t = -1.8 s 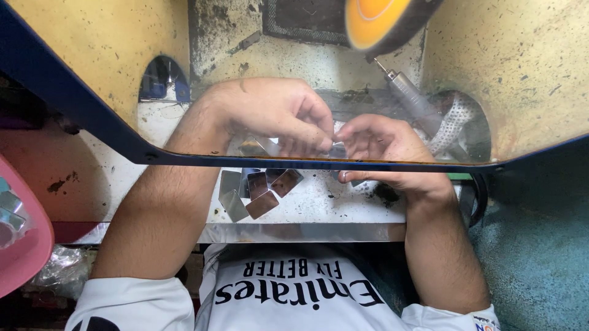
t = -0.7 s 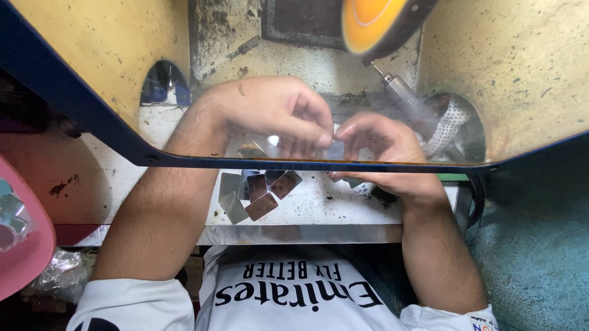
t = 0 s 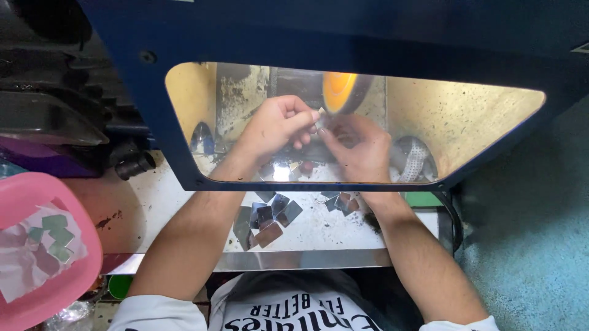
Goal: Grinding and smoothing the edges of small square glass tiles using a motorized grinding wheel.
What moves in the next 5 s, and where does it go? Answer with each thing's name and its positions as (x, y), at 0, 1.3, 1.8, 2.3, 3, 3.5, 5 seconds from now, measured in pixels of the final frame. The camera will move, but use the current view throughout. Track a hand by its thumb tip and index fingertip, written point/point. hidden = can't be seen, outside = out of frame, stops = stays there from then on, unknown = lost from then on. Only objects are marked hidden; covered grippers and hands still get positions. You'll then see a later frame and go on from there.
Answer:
small rectangular glass tile: (318, 120) (319, 116) (321, 119) (323, 111) (317, 106) (318, 111) (316, 101)
left hand: (315, 117)/(315, 121) (318, 121)/(316, 97) (320, 128)/(320, 108) (324, 110)/(321, 96) (315, 106)/(313, 90) (314, 119)/(314, 98) (316, 108)/(310, 91)
right hand: (320, 130)/(330, 119) (313, 129)/(322, 114) (318, 130)/(327, 117) (323, 119)/(323, 112) (325, 121)/(318, 115) (322, 120)/(321, 117) (326, 118)/(315, 117)

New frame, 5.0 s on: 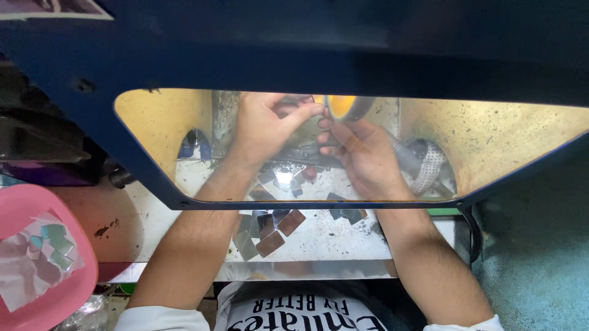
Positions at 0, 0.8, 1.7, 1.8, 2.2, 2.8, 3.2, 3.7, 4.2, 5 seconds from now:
small rectangular glass tile: (321, 103) (305, 107) (315, 131) (317, 134) (325, 168) (319, 131) (320, 130) (330, 123) (330, 122) (321, 138)
left hand: (321, 111)/(314, 93) (299, 116)/(295, 91) (312, 139)/(314, 121) (313, 139)/(317, 122) (315, 179)/(326, 166) (317, 141)/(323, 121) (324, 144)/(325, 120) (327, 124)/(327, 114) (327, 122)/(329, 111) (324, 151)/(327, 125)
right hand: (332, 121)/(320, 119) (333, 125)/(328, 119) (317, 143)/(321, 128) (320, 143)/(321, 131) (327, 166)/(316, 167) (317, 147)/(324, 131) (319, 140)/(328, 127) (321, 129)/(336, 119) (334, 125)/(335, 120) (322, 149)/(333, 135)

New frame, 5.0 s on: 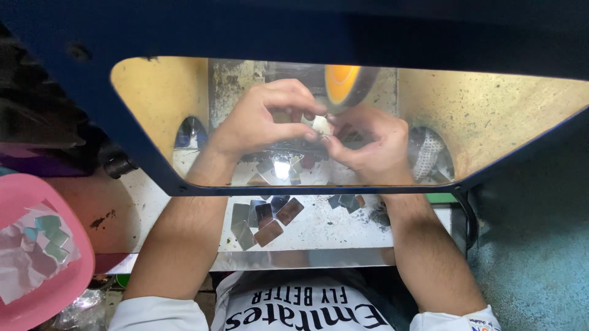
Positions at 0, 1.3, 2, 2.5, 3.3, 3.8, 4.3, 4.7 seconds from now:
small rectangular glass tile: (318, 124) (324, 105) (316, 120) (315, 128) (315, 129) (322, 115) (328, 114) (328, 110)
left hand: (322, 137)/(325, 111) (323, 103)/(326, 93) (309, 125)/(309, 115) (316, 134)/(325, 108) (312, 146)/(316, 104) (319, 123)/(322, 103) (327, 112)/(328, 106) (328, 107)/(330, 100)
right hand: (320, 136)/(331, 122) (329, 111)/(328, 112) (313, 134)/(329, 124) (311, 133)/(316, 127) (315, 134)/(319, 117) (318, 129)/(327, 116) (328, 121)/(333, 115) (324, 114)/(331, 108)

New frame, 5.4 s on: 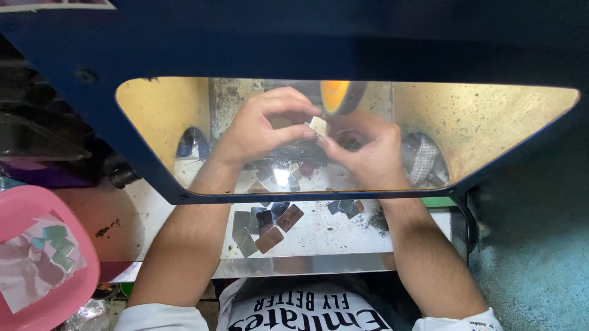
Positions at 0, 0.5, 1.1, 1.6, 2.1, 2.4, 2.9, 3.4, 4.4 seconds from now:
small rectangular glass tile: (318, 126) (321, 116) (312, 127) (321, 116) (299, 98) (298, 110) (223, 292) (41, 249) hidden
left hand: (318, 134)/(318, 113) (320, 118)/(321, 107) (310, 137)/(312, 107) (317, 124)/(316, 104) (299, 107)/(291, 81) (295, 122)/(290, 98) (229, 301)/(221, 287) (50, 254)/(35, 248) (291, 234)/(290, 229)
right hand: (315, 137)/(324, 121) (317, 121)/(324, 116) (315, 136)/(322, 125) (322, 129)/(329, 117) (306, 125)/(318, 120) (322, 129)/(324, 121) (335, 119)/(336, 113) (328, 126)/(327, 121) (353, 214)/(357, 202)

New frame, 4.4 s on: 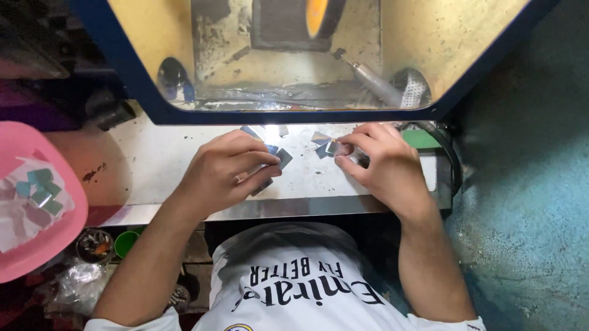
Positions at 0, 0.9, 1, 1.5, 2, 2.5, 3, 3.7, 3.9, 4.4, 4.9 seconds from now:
small rectangular glass tile: (341, 149) (322, 98) (321, 89) (303, 56) (311, 59) (312, 58) (309, 54) (306, 63) (306, 55) (308, 54) (304, 73)
left hand: (278, 169)/(277, 164) (319, 108)/(324, 88) (316, 97)/(319, 78) (305, 64)/(304, 42) (306, 63)/(310, 40) (307, 61)/(312, 40) (304, 56)/(307, 33) (303, 65)/(304, 46) (306, 62)/(303, 33) (307, 55)/(307, 24) (311, 84)/(315, 54)
right hand: (341, 157)/(344, 145) (327, 105)/(334, 93) (325, 92)/(332, 80) (308, 72)/(314, 56) (313, 61)/(324, 55) (314, 58)/(324, 56) (309, 53)/(321, 53) (308, 72)/(317, 62) (312, 74)/(320, 63) (313, 52)/(318, 51) (287, 79)/(293, 80)

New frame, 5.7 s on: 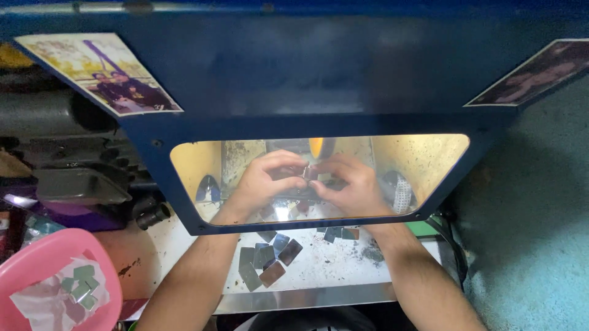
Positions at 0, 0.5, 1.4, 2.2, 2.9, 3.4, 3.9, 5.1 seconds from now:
small rectangular glass tile: (308, 173) (311, 169) (305, 168) (311, 162) (310, 214) (318, 210) (309, 213) (314, 170)
left hand: (305, 184)/(307, 161) (308, 173)/(309, 160) (307, 176)/(305, 151) (307, 165)/(309, 148) (279, 157)/(281, 164) (301, 207)/(308, 182) (300, 221)/(309, 211) (309, 173)/(310, 160)
right hand: (308, 181)/(314, 170) (314, 175)/(319, 167) (308, 179)/(315, 170) (312, 165)/(318, 162) (317, 223)/(317, 212) (321, 224)/(326, 206) (315, 212)/(311, 211) (315, 175)/(323, 166)

